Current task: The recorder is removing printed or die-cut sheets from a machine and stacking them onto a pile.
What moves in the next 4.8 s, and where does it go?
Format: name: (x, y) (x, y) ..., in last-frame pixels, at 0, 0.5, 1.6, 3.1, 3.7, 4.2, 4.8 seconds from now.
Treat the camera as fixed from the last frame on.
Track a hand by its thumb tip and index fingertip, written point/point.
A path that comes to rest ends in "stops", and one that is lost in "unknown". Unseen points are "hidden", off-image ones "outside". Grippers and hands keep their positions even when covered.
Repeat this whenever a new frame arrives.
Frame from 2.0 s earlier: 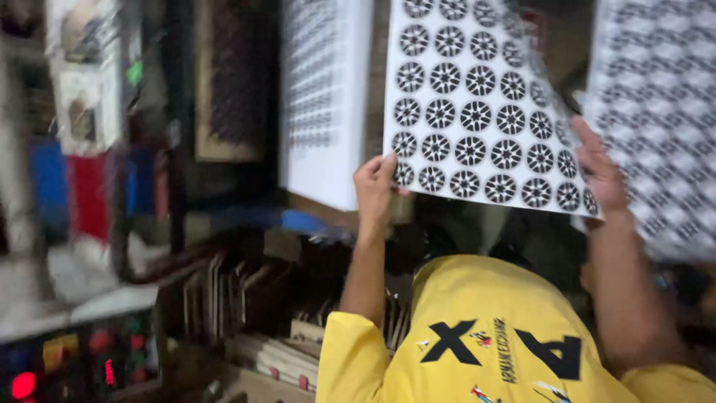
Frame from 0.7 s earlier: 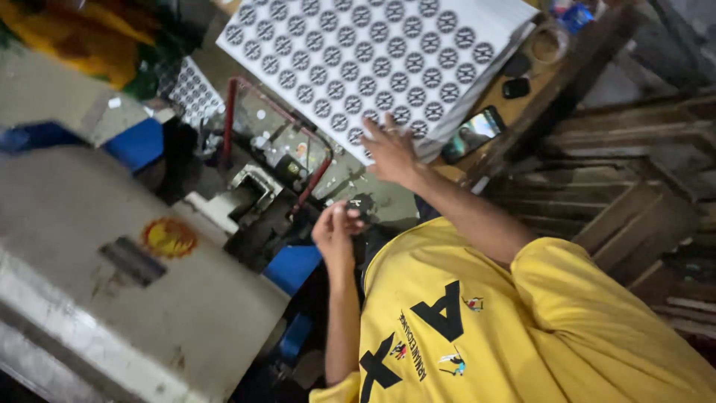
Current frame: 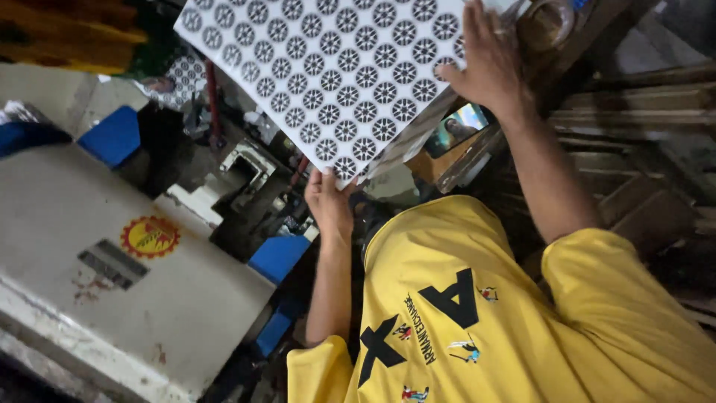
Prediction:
white sheet printed with black wheels: (330, 69) (222, 193) hidden hidden hidden hidden hidden
white sheet printed with black wheels: hidden (350, 55) (350, 55) (202, 172) (183, 207) hidden hidden
white sheet printed with black wheels: hidden hidden hidden (350, 45) (350, 45) (350, 45) (329, 62)
left hand: (326, 167)/(332, 158) (235, 268)/(245, 258) (262, 272)/(268, 266) (222, 262)/(232, 259) (216, 286)/(209, 288) (304, 215)/(301, 205) (333, 149)/(337, 143)
right hand: (446, 70)/(470, 14) (321, 123)/(303, 109) (352, 166)/(347, 126) (262, 160)/(247, 144) (262, 187)/(247, 180) (351, 160)/(346, 119) (385, 113)/(377, 80)

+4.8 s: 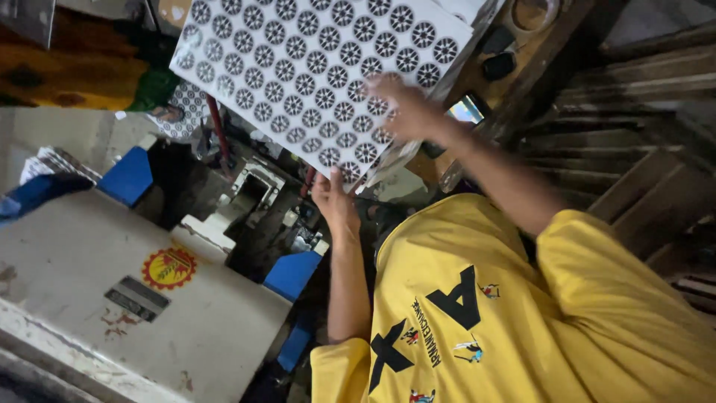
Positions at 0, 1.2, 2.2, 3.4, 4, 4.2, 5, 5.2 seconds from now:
white sheet printed with black wheels: (319, 78) (228, 193) hidden hidden hidden hidden hidden hidden
white sheet printed with black wheels: hidden (341, 177) (322, 55) (181, 227) (142, 286) hidden hidden hidden
white sheet printed with black wheels: hidden hidden hidden (370, 40) (370, 40) (370, 40) (309, 69) (291, 102)
left hand: (333, 168)/(337, 161) (244, 278)/(251, 278) (342, 180)/(351, 180) (228, 268)/(237, 268) (229, 328)/(233, 323) (294, 269)/(297, 261) (306, 157)/(293, 139) (267, 211)/(247, 191)
right hand: (381, 124)/(368, 92) (256, 211)/(244, 204) (342, 172)/(325, 129) (243, 188)/(226, 172) (301, 178)/(279, 164) (349, 160)/(333, 122) (407, 56)/(405, 18) (404, 80)/(392, 63)

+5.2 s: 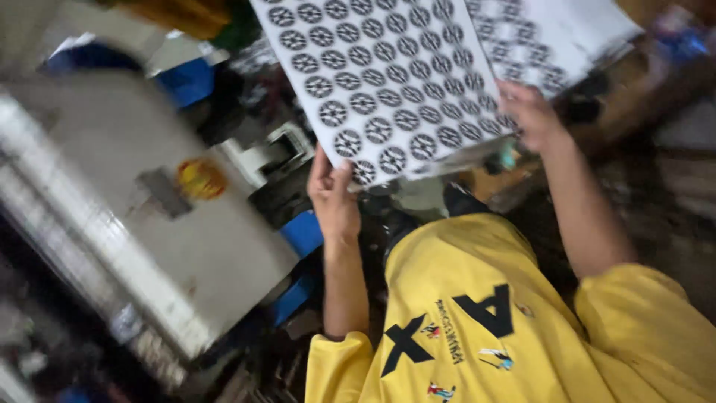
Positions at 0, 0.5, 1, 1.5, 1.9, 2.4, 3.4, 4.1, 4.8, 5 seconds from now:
white sheet printed with black wheels: (380, 81) (288, 116) (258, 137) hidden hidden hidden hidden hidden hidden hidden
white sheet printed with black wheels: (537, 39) (537, 39) (537, 39) (537, 39) (434, 49) (417, 66) (243, 149) hidden hidden hidden
white sheet printed with black wheels: hidden hidden hidden hidden hidden (542, 44) (542, 44) (542, 44) (408, 63) (406, 80)
left hand: (349, 163)/(335, 137) (260, 222)/(269, 222) (243, 238)/(246, 241) (321, 232)/(326, 227) (393, 164)/(402, 163) (387, 142)/(394, 134) (243, 219)/(249, 225) (337, 202)/(330, 194) (408, 125)/(404, 111) (358, 145)/(357, 126)
right hand: (501, 99)/(493, 81) (353, 120)/(342, 102) (307, 175)/(296, 165) (409, 161)/(409, 119) (406, 150)/(404, 115) (530, 94)/(541, 65) (304, 148)/(289, 133) (426, 147)/(433, 108) (517, 81)/(534, 62) (522, 85)/(522, 68)

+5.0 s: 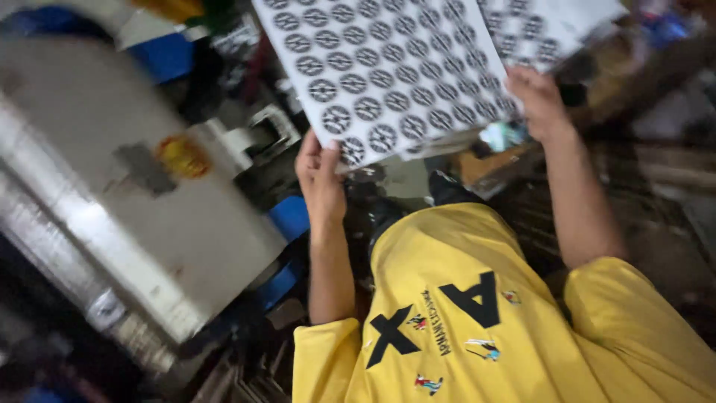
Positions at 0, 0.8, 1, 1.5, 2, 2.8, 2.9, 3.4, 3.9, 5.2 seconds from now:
white sheet printed with black wheels: (386, 69) (264, 108) (250, 127) hidden hidden (134, 200) hidden hidden hidden hidden
white sheet printed with black wheels: (537, 28) (537, 28) (537, 28) (537, 28) (407, 28) (299, 91) (277, 83) (223, 131) hidden (117, 214)
white sheet printed with black wheels: hidden hidden hidden hidden hidden (402, 34) (402, 34) (402, 34) (402, 34) (287, 105)
left hand: (334, 141)/(332, 120) (219, 207)/(223, 210) (221, 228)/(220, 236) (308, 195)/(307, 186) (385, 133)/(397, 131) (255, 207)/(270, 202) (243, 207)/(255, 205) (225, 212)/(230, 217) (289, 220)/(293, 212) (250, 201)/(258, 196)
right hand: (501, 80)/(501, 62) (286, 142)/(276, 123) (289, 156)/(277, 147) (407, 138)/(414, 89) (399, 130)/(399, 102) (382, 98)/(368, 69) (348, 94)/(338, 61) (286, 133)/(270, 118) (403, 131)/(407, 87) (385, 98)/(371, 80)

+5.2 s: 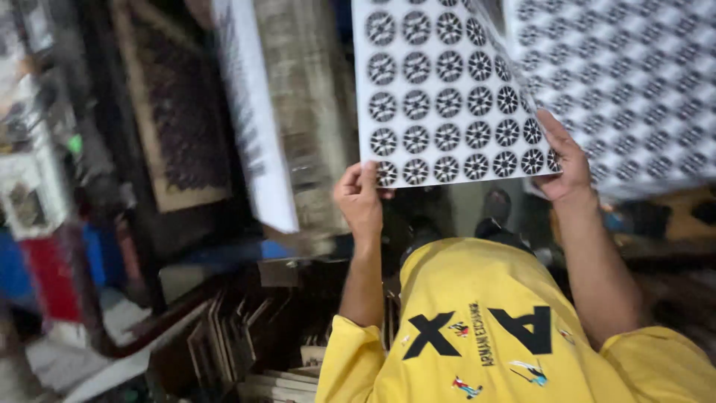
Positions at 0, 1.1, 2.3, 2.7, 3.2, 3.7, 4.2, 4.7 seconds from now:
white sheet printed with black wheels: (621, 90) (621, 90) (619, 63) (338, 83) (315, 84) hidden hidden hidden
white sheet printed with black wheels: hidden hidden (654, 102) (654, 102) (654, 102) (654, 102) (581, 65) (516, 81)
left hand: (370, 166)/(376, 165) (299, 191)/(303, 185) (465, 150)/(472, 142) (329, 145)/(337, 153) (302, 159)/(303, 168) (404, 175)/(410, 180) (506, 151)/(513, 164) (477, 135)/(484, 121)
right hand: (547, 140)/(540, 114) (521, 157)/(546, 123) (617, 167)/(621, 140) (477, 100)/(477, 76) (433, 125)/(430, 92) (535, 171)/(557, 135) (527, 158)/(552, 121) (631, 164)/(634, 138)

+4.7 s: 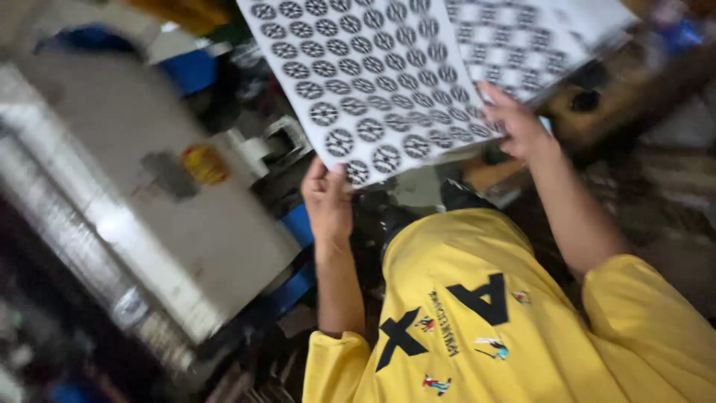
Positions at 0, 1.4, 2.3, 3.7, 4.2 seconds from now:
white sheet printed with black wheels: (526, 43) (526, 43) (420, 60) (146, 186) hidden
left hand: (334, 164)/(335, 150) (275, 260)/(283, 251) (386, 140)/(386, 129) (221, 266)/(232, 262) (393, 181)/(395, 178)
right hand: (483, 108)/(477, 85) (416, 151)/(418, 113) (529, 93)/(549, 63) (369, 143)/(361, 120) (398, 156)/(396, 119)

